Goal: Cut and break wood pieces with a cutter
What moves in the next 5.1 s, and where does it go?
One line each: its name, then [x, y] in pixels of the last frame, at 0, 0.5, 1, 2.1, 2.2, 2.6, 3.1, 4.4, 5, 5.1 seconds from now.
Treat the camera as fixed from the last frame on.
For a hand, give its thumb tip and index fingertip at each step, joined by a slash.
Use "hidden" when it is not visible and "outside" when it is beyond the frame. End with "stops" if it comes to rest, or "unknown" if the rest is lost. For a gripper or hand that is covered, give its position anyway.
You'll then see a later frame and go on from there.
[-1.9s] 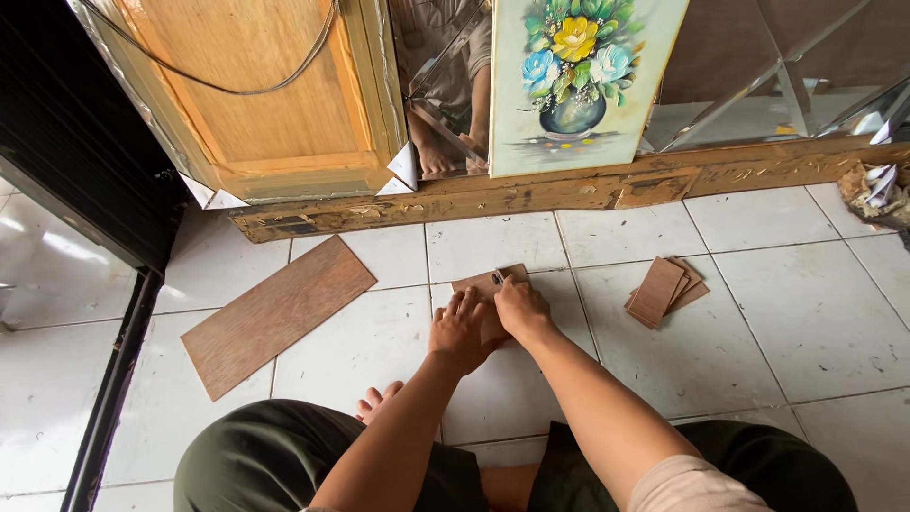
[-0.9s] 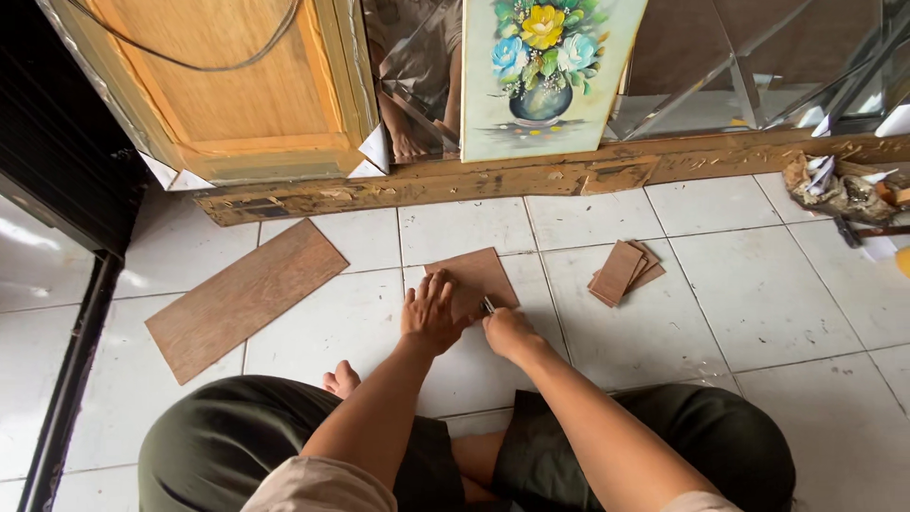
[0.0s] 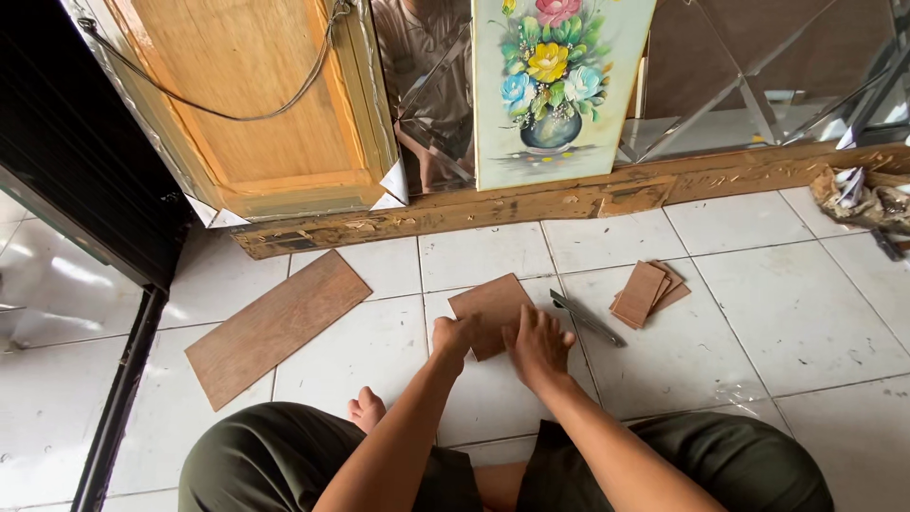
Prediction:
metal utility cutter: [587, 319] [587, 319] [587, 319] [525, 294] [512, 286] [494, 285] [492, 286] [531, 354] [583, 365] [583, 365]
small plywood piece: [492, 314] [499, 298] [478, 310] [494, 303] [490, 299] [486, 299] [486, 299] [506, 309] [500, 335] [502, 333]
left hand: [479, 317]/[454, 326] [477, 290]/[477, 291] [464, 301]/[462, 301] [494, 344]/[488, 318] [496, 342]/[490, 317] [494, 345]/[484, 311] [495, 343]/[483, 313] [500, 343]/[484, 317] [494, 349]/[474, 330] [496, 338]/[467, 332]
right hand: [504, 332]/[521, 312] [530, 291]/[522, 315] [623, 282]/[627, 290] [522, 307]/[521, 317] [515, 294]/[515, 303] [500, 297]/[504, 299] [498, 298]/[503, 298] [535, 371]/[539, 379] [525, 345]/[532, 326] [517, 346]/[530, 329]

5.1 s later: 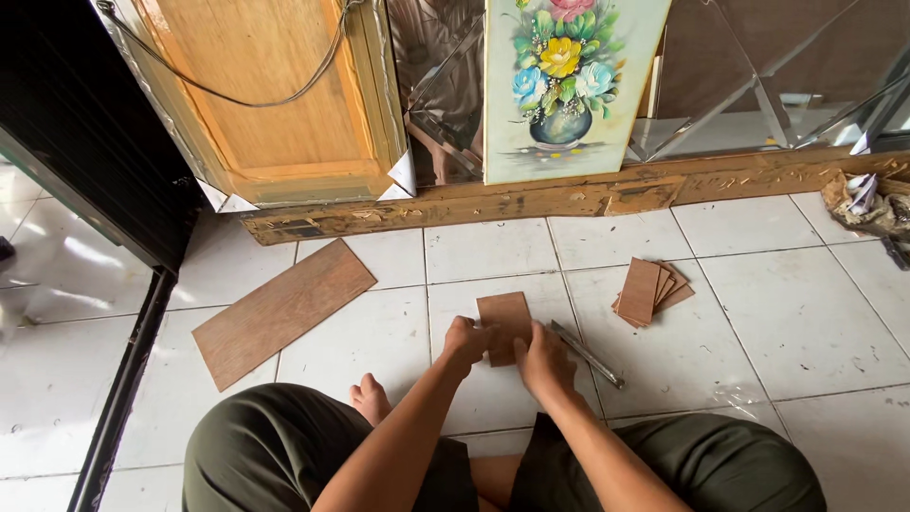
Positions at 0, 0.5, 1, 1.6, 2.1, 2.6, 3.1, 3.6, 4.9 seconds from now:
metal utility cutter: [587, 356] [587, 356] [587, 356] [587, 356] [587, 356] [587, 356] [571, 343] [502, 279] [488, 266]
small plywood piece: [505, 327] [514, 306] [518, 312] [571, 297] [265, 405] outside stops
large plywood board: [284, 314] [284, 314] [284, 314] [284, 314] [270, 310] [361, 323] [446, 319] [438, 304] [435, 303]
short plywood strip: hidden hidden [634, 310] [633, 286] stops
left hand: [499, 333]/[471, 326] [507, 297]/[514, 302] [506, 310]/[497, 301] [530, 345]/[535, 346] [548, 413]/[534, 406] [543, 403]/[525, 396] [489, 354]/[490, 313] [484, 332]/[477, 295] [485, 328]/[473, 296]
right hand: [519, 341]/[533, 325] [528, 314]/[523, 314] [631, 307]/[638, 309] [574, 301]/[585, 287] [309, 323]/[315, 310] [434, 332]/[430, 313] [563, 344]/[572, 347] [508, 289]/[508, 304] [494, 286]/[502, 295]

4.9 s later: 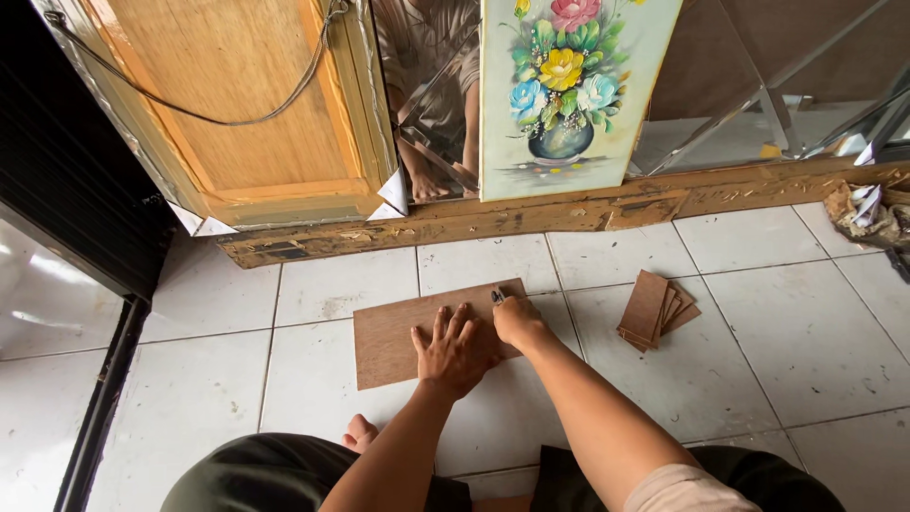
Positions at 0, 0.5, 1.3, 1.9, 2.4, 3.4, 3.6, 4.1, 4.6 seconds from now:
metal utility cutter: [499, 297] [512, 336] [603, 467] [603, 467] [603, 467] [537, 325] [508, 301] [495, 292] [498, 293]
large plywood board: [439, 333] [444, 334] [443, 333] [494, 319] [458, 328] stops
long plywood strip: hidden hidden hidden hidden [643, 294] [644, 312] stops
left hand: [493, 359]/[479, 323] [490, 364]/[478, 326] [385, 340]/[353, 343] [446, 300]/[418, 328] [416, 315]/[389, 342] [499, 368]/[499, 340] [498, 362]/[497, 336] [499, 363]/[489, 335] [499, 360]/[489, 332]
right hand: [498, 306]/[506, 314] [509, 339]/[520, 351] [528, 346]/[549, 343] [573, 295]/[552, 326] [646, 311]/[671, 295] [527, 327]/[527, 338] [505, 300]/[509, 309] [502, 299]/[509, 305] [511, 305]/[512, 314]

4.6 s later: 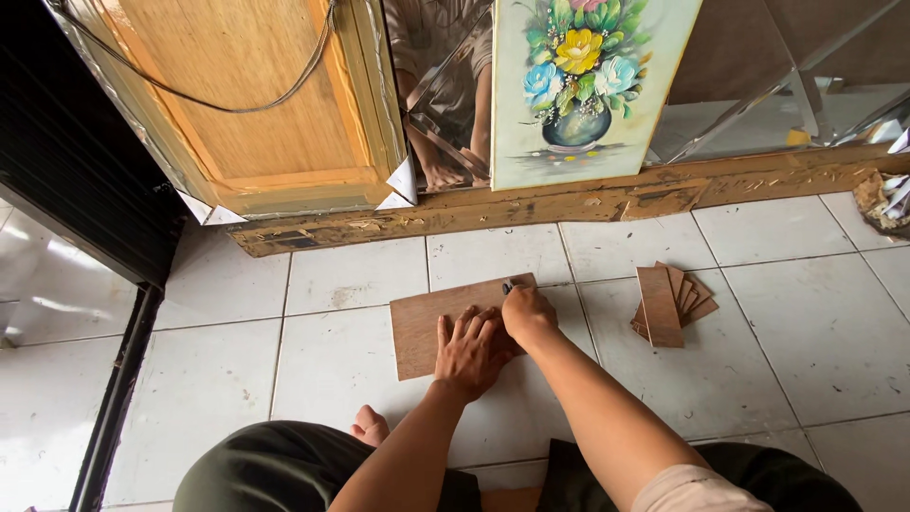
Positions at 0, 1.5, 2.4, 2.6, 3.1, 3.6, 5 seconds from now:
metal utility cutter: [508, 289] [608, 445] [608, 445] [608, 445] [563, 327] [523, 291] [561, 398]
large plywood board: [464, 324] [473, 333] [484, 306] [498, 324] [497, 324] [489, 322] [502, 329]
left hand: [508, 355]/[498, 326] [418, 324]/[385, 339] [452, 300]/[422, 313] [474, 314]/[418, 292] [515, 363]/[513, 327] stops
right hand: [521, 297]/[521, 306] [534, 324]/[552, 325] [668, 292]/[699, 279] [630, 330]/[644, 317] [552, 330]/[555, 340] [526, 293]/[535, 301] [554, 386]/[558, 402]

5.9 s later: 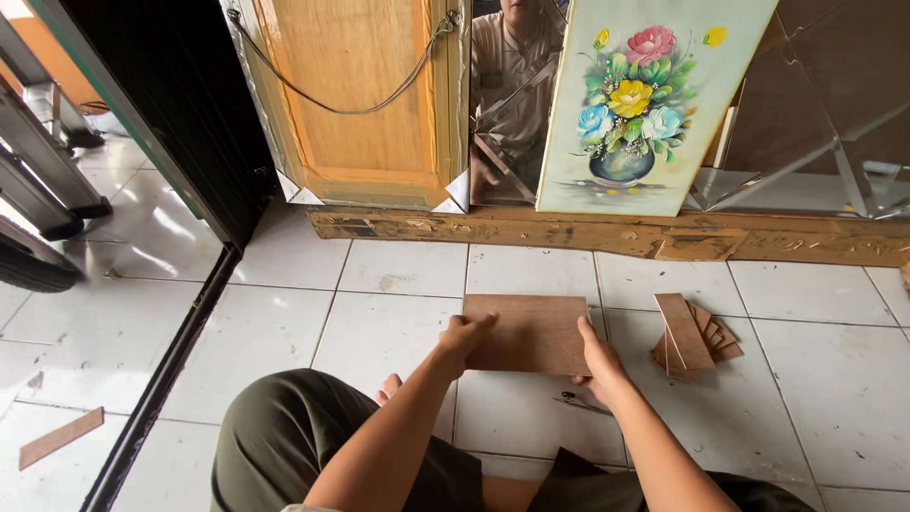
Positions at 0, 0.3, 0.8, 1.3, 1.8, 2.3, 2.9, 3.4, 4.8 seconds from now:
metal utility cutter: [583, 402] [583, 402] [583, 402] [575, 389] [566, 323] [549, 294] [547, 296] [552, 302] [607, 402]
large plywood board: [525, 334] [538, 329] [542, 326] [529, 326] [529, 330] [528, 318] [529, 319] [533, 318] [554, 328]
long plywood strip: hidden hidden [696, 317] [683, 337] stops
left hand: [493, 313]/[470, 322] [533, 335]/[502, 323] [537, 327]/[506, 310] [525, 359]/[512, 310] [535, 373]/[530, 340] [541, 360]/[533, 334] [544, 362]/[529, 333] [545, 357]/[530, 332] [556, 326]/[523, 318]
right hand: [576, 316]/[581, 336] [583, 315]/[567, 336] [683, 317]/[722, 318] [580, 408]/[581, 400] [563, 333]/[563, 348] [546, 304]/[555, 316] [544, 311]/[556, 320] [546, 314]/[559, 327] [594, 312]/[586, 341]

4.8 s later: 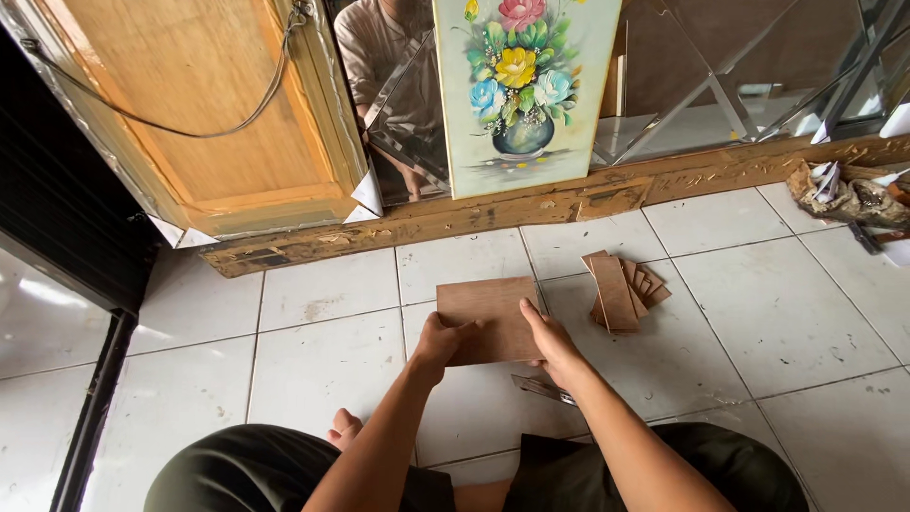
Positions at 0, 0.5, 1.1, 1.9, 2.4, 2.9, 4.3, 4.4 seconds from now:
metal utility cutter: [543, 388] [543, 388] [527, 383] [480, 282] [475, 285] [475, 287] [538, 381] [538, 381]
large plywood board: [489, 321] [466, 304] [470, 321] [469, 308] [467, 308] [471, 307] [485, 332] [490, 327]
long plywood strip: hidden [551, 287] [608, 295] stops
left hand: [490, 319]/[458, 317] [479, 309]/[460, 290] [463, 364]/[453, 317] [471, 349]/[461, 309] [471, 348]/[460, 311] [470, 348]/[452, 317] [466, 314]/[464, 334] [470, 301]/[474, 325]
right hand: [523, 297]/[523, 326] [545, 286]/[551, 279] [536, 414]/[542, 395] [487, 293]/[494, 299] [476, 299]/[488, 299] [474, 297]/[489, 300] [499, 313]/[519, 329] [506, 310]/[509, 337]

